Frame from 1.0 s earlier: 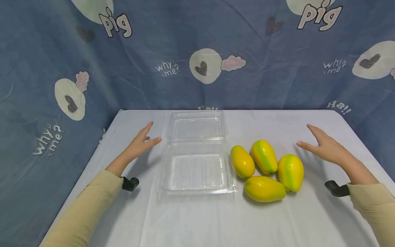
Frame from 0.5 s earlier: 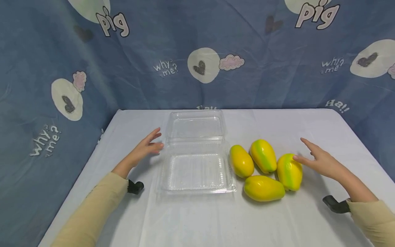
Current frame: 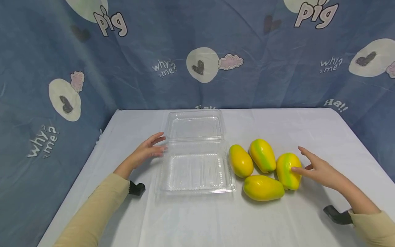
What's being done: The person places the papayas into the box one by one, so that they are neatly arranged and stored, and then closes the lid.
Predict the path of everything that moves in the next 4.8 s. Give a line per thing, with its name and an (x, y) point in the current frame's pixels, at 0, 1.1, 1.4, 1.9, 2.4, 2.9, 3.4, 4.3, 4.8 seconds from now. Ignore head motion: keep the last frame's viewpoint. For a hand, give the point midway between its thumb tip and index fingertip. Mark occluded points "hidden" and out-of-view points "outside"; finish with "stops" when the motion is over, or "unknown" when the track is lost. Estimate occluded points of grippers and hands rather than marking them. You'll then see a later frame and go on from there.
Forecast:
yellow-green papaya: (289, 171) (288, 171) (288, 170) (293, 160) (291, 152) (283, 142) (270, 136) (252, 130) (241, 131)
right hand: (288, 157) (284, 162) (285, 162) (291, 152) (290, 144) (280, 134) (265, 128) (245, 123) (233, 127)

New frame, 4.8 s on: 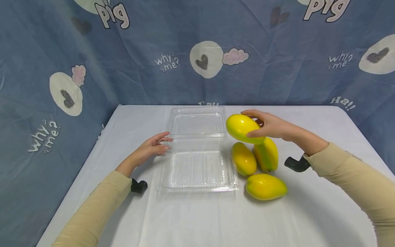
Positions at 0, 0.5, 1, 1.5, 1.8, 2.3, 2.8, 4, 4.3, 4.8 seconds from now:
yellow-green papaya: (246, 129) (233, 133) (226, 140) (219, 146) (217, 148) (217, 151) (217, 151) (217, 155) (219, 151) (220, 150)
right hand: (238, 124) (226, 130) (218, 138) (210, 145) (209, 147) (207, 149) (207, 150) (212, 150) (213, 144) (212, 142)

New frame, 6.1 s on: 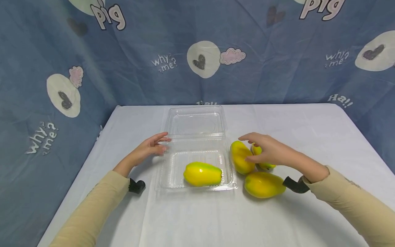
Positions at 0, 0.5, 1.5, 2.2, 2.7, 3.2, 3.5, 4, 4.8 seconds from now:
yellow-green papaya: (265, 185) (265, 185) (265, 185) (265, 186) (267, 187) (273, 171) (273, 158) (264, 145) (244, 131)
right hand: (236, 149) (252, 167) (259, 184) (258, 187) (261, 186) (268, 171) (268, 159) (259, 145) (240, 130)

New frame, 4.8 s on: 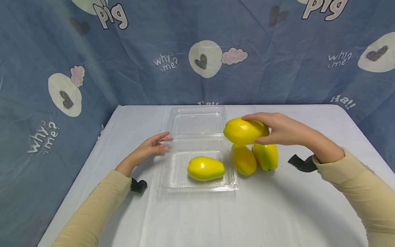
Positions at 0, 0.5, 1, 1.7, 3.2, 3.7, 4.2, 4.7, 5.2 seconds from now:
yellow-green papaya: (246, 131) (236, 134) (227, 139) (221, 147) (218, 150) stops
right hand: (242, 130) (231, 133) (221, 137) (213, 145) (211, 147) (218, 140) (233, 138) (248, 138) (257, 142)

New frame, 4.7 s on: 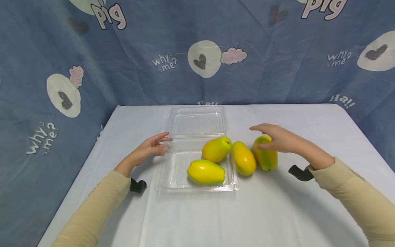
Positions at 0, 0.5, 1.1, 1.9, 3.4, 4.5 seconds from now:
yellow-green papaya: (265, 153) (265, 153) (265, 153) (263, 152) (271, 142) (255, 123)
right hand: (247, 138) (256, 143) (260, 145) (256, 146) (264, 138) (249, 120)

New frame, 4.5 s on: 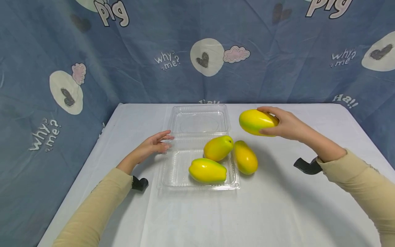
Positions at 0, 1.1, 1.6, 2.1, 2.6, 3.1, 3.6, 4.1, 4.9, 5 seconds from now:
yellow-green papaya: (259, 123) (224, 122) (213, 127) (201, 138) (196, 146) (194, 150) stops
right hand: (252, 120) (219, 119) (207, 124) (195, 136) (189, 144) (186, 147) (188, 148) (190, 144) (210, 138) (213, 138)

